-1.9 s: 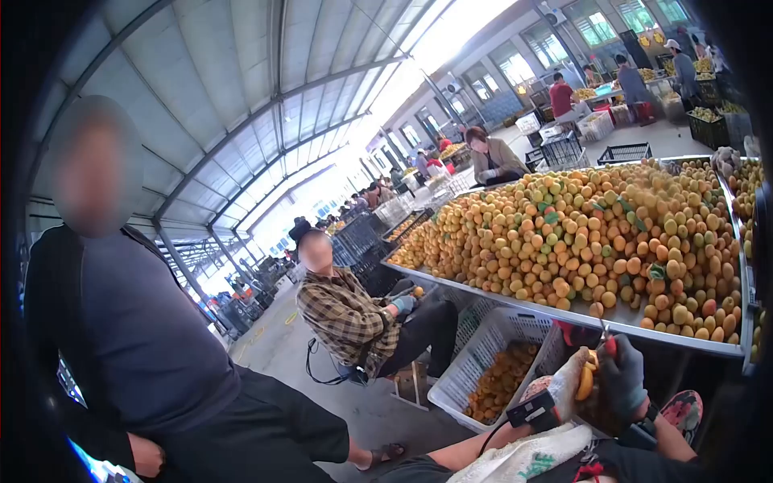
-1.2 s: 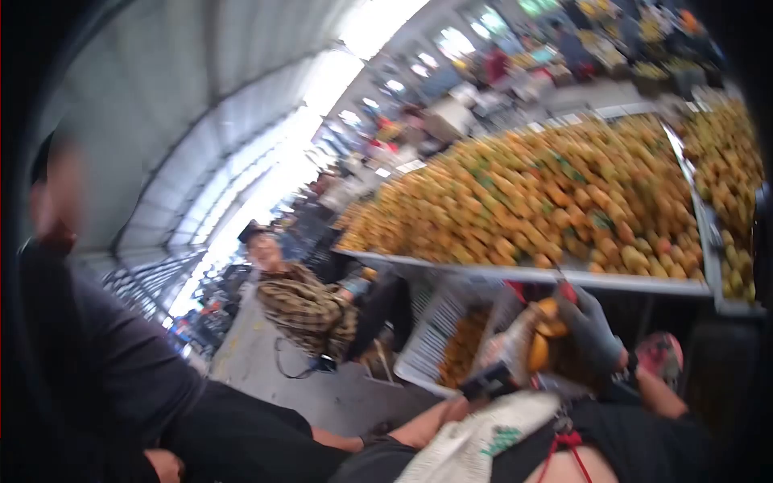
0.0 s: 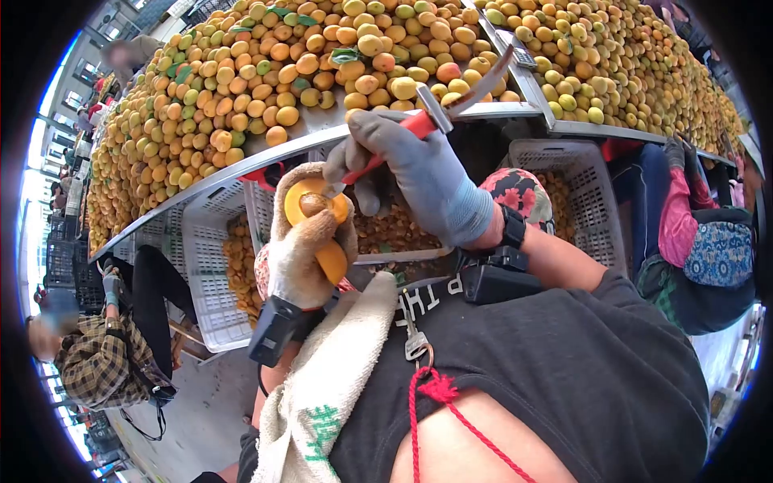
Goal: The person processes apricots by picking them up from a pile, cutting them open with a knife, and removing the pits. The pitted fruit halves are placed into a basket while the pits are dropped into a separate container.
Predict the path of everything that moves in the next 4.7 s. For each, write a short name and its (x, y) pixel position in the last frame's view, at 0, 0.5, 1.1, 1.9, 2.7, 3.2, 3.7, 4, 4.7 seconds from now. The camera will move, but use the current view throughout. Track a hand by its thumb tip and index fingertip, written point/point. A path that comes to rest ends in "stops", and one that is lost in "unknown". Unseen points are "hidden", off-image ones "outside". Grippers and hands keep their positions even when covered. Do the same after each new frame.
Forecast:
red-handled curved knife: (429, 118) (432, 136) (423, 130) (423, 120) (342, 151) (346, 147) (339, 153) (325, 148) (342, 142)
orange apricot: (319, 222) (329, 191) (258, 217) hidden hidden hidden hidden hidden hidden
orange apricot: hidden hidden (342, 122) (359, 115) (311, 156) (318, 154) (318, 165) (312, 167) (331, 162)
left hand: (329, 218)/(318, 170) (353, 196)/(332, 168) (223, 186)/(268, 178) (366, 112)/(346, 121) (323, 178)/(316, 134) (302, 156)/(317, 132) (335, 187)/(326, 141) (342, 181)/(318, 139) (321, 177)/(304, 138)
right hand: (364, 112)/(355, 162) (373, 127)/(394, 153) (372, 127)/(363, 155) (401, 121)/(396, 138) (353, 170)/(357, 177) (354, 169)/(359, 178) (347, 173)/(360, 184) (328, 167)/(344, 172) (343, 166)/(342, 185)

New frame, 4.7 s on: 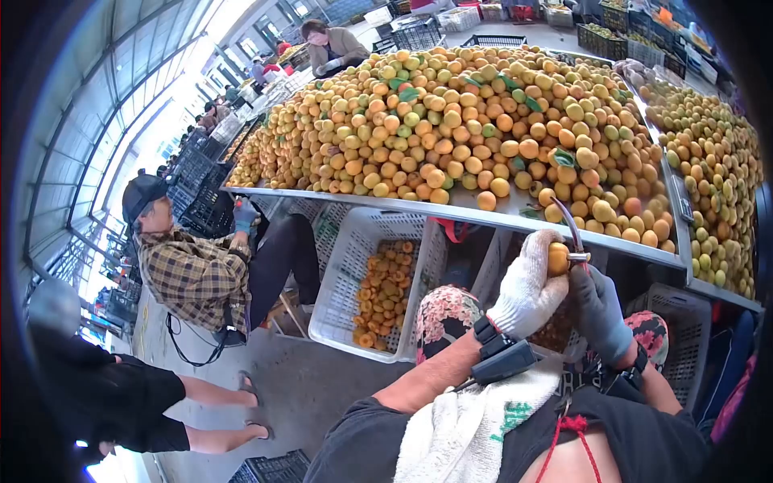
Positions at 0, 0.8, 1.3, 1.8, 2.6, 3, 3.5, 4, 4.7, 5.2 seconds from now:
red-handled curved knife: (577, 251) (567, 262) (569, 255) (573, 255) (595, 228) (585, 229) (591, 236) (583, 246) (571, 271) (570, 262)
orange apricot: (556, 258) (551, 234) (564, 228) (562, 228) (571, 247) (566, 251) (550, 250) (560, 274) (549, 313) (437, 256)
left hand: (556, 271)/(558, 237) (559, 247)/(558, 213) (551, 225)/(576, 223) (562, 224)/(572, 229) (584, 257)/(577, 228) (572, 261)/(571, 235) (527, 224)/(560, 235) (577, 293)/(577, 271) (569, 284)/(570, 294) (428, 249)/(422, 256)
right hand: (574, 271)/(560, 281) (573, 283)/(568, 289) (571, 272)/(577, 271) (571, 271)/(574, 247) (590, 249)/(585, 242) (574, 245)/(563, 248) (579, 258)/(575, 259) (575, 263)/(570, 259) (569, 297)/(569, 274) (567, 280)/(570, 269)

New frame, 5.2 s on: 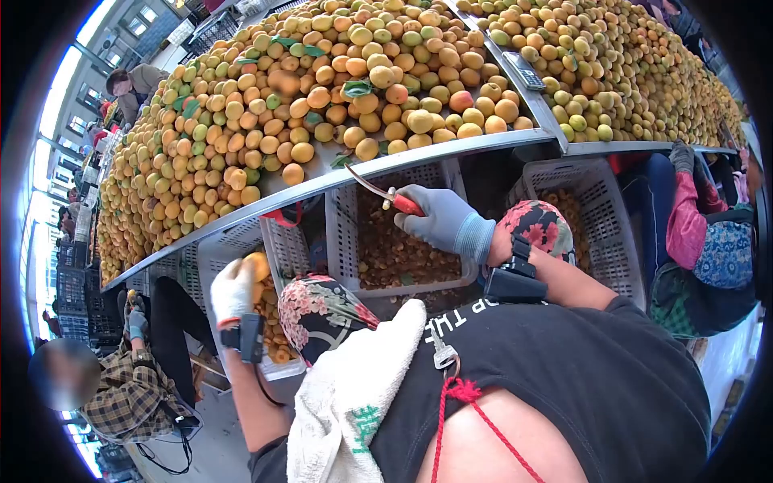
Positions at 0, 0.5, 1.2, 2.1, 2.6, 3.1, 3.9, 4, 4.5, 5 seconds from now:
red-handled curved knife: (393, 199) (392, 169) (365, 196) (374, 196) (372, 206) (378, 205) (363, 206) (359, 207) (358, 165) (362, 154)
orange apricot: (294, 174) (296, 168) (349, 213) (338, 202) (334, 199) (332, 190) (337, 190) (325, 191) (363, 207) (370, 213)
left hand: (250, 261)/(252, 268) (304, 174)/(289, 169) (367, 240)/(355, 183) (352, 225)/(342, 177) (343, 205)/(331, 176) (300, 180)/(330, 173) (312, 185)/(345, 183) (299, 188)/(337, 186) (375, 218)/(359, 177) (359, 206)/(372, 193)
right hand: (396, 221)/(399, 204) (397, 187)/(397, 183) (375, 215)/(377, 211) (382, 210)/(394, 260) (377, 227)/(386, 226) (376, 222)/(386, 217) (359, 223)/(374, 219) (356, 226)/(371, 223) (348, 182)/(346, 179) (354, 183)/(368, 183)

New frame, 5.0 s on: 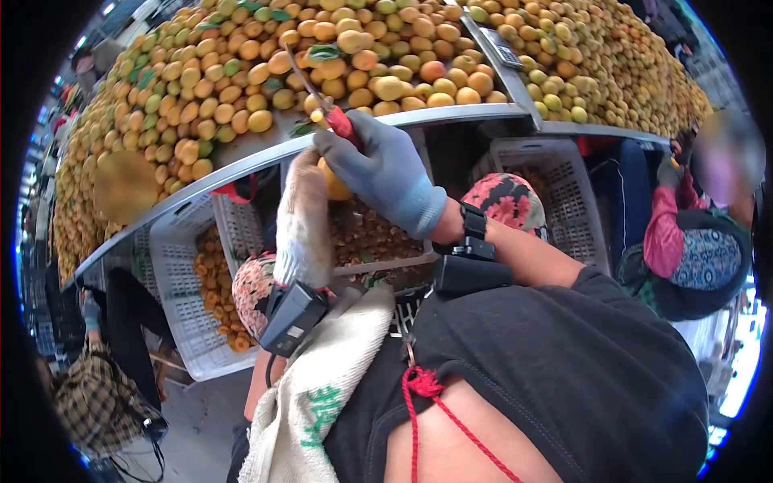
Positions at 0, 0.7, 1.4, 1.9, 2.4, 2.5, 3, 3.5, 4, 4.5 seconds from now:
red-handled curved knife: (329, 111) (310, 126) (335, 122) (347, 137) (317, 154) (323, 156) (378, 83) (421, 133) (421, 139) (389, 149)
orange apricot: (335, 180) (332, 195) (322, 171) (342, 217) (325, 228) (333, 229) (315, 220) (326, 228) (341, 195) hidden
left hand: (323, 170)/(336, 158) (300, 162)/(333, 163) (282, 162)/(321, 150) (321, 183)/(336, 189) (305, 200)/(327, 203) (308, 191)/(331, 186) (272, 183)/(325, 185) (322, 197)/(320, 167) (358, 184)/(346, 160) (173, 237)/(153, 234)
right hand: (319, 143)/(333, 144) (316, 147)/(335, 156) (331, 176)/(355, 158) (328, 158)/(332, 163) (318, 178)/(310, 187) (315, 180)/(307, 181) (334, 115)/(329, 132) (341, 155)/(337, 183) (379, 131)/(367, 154) (360, 163)/(362, 174)

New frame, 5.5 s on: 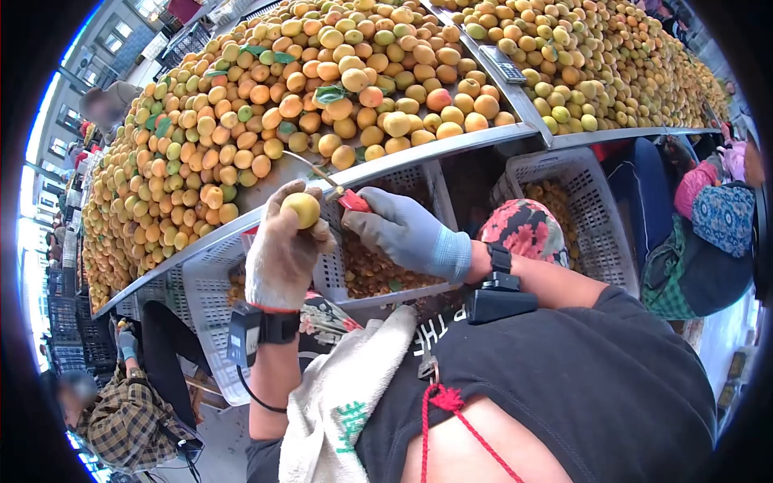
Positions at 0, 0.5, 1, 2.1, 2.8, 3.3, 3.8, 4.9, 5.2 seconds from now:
red-handled curved knife: (342, 194) (321, 227) (335, 221) (330, 234) (337, 229) (318, 226) (323, 187) (273, 265) (321, 215)
yellow apricot: (301, 210) (307, 243) (308, 238) (272, 221) (291, 204) (285, 211) (297, 227) (308, 272) (337, 315)
left hand: (292, 208)/(300, 184) (320, 271)/(313, 221) (322, 252)/(302, 217) (277, 238)/(259, 193) (265, 214)/(314, 202) (266, 213)/(303, 201) (276, 225)/(298, 214) (276, 255)/(305, 236) (302, 258)/(317, 228)
right hand: (351, 218)/(343, 217) (338, 251)/(339, 245) (332, 244)/(344, 257) (331, 256)/(342, 256) (338, 254)/(345, 238) (328, 249)/(348, 237) (322, 210)/(330, 218) (291, 280)/(283, 259) (321, 240)/(315, 233)

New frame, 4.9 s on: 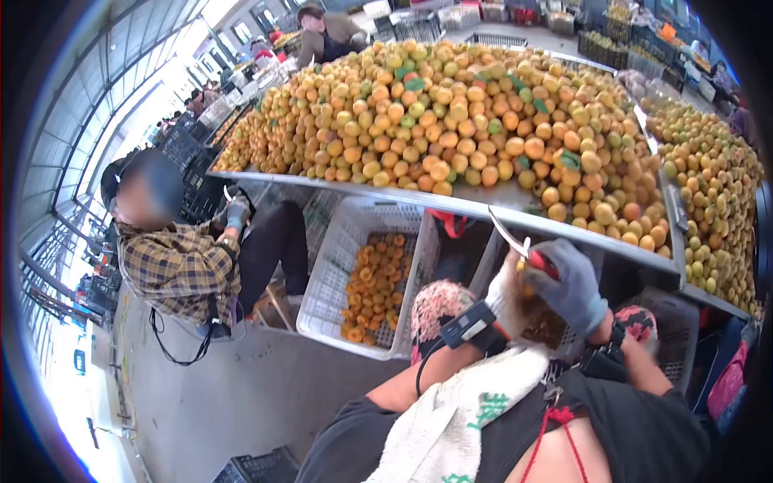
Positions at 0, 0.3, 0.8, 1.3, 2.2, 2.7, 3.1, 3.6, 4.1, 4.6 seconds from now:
red-handled curved knife: (527, 254) (570, 244) (580, 267) (564, 285) (578, 257) (578, 243) (596, 237) (590, 244) (548, 251) (554, 253)
yellow apricot: (525, 275) (548, 314) (544, 305) (544, 309) (520, 285) hidden hidden hidden hidden hidden
greenish-yellow apricot: (541, 180) (541, 180) (541, 180) (541, 180) (541, 180) (541, 180) (535, 182) (349, 297) outside hidden
left hand: (515, 249)/(540, 250) (568, 261)/(571, 250) (546, 266)/(566, 288) (545, 264)/(563, 278) (521, 291)/(518, 282) (503, 192)/(499, 181) (540, 200)/(540, 185) (354, 301)/(354, 289) outside (278, 360)/(274, 351)
right hand: (532, 272)/(537, 255) (563, 260)/(555, 253) (567, 284)/(565, 278) (562, 311)/(562, 288) (569, 271)/(575, 271) (577, 255)/(570, 261) (593, 247)/(584, 254) (587, 253)/(577, 257) (539, 259)/(533, 262) (552, 264)/(555, 260)

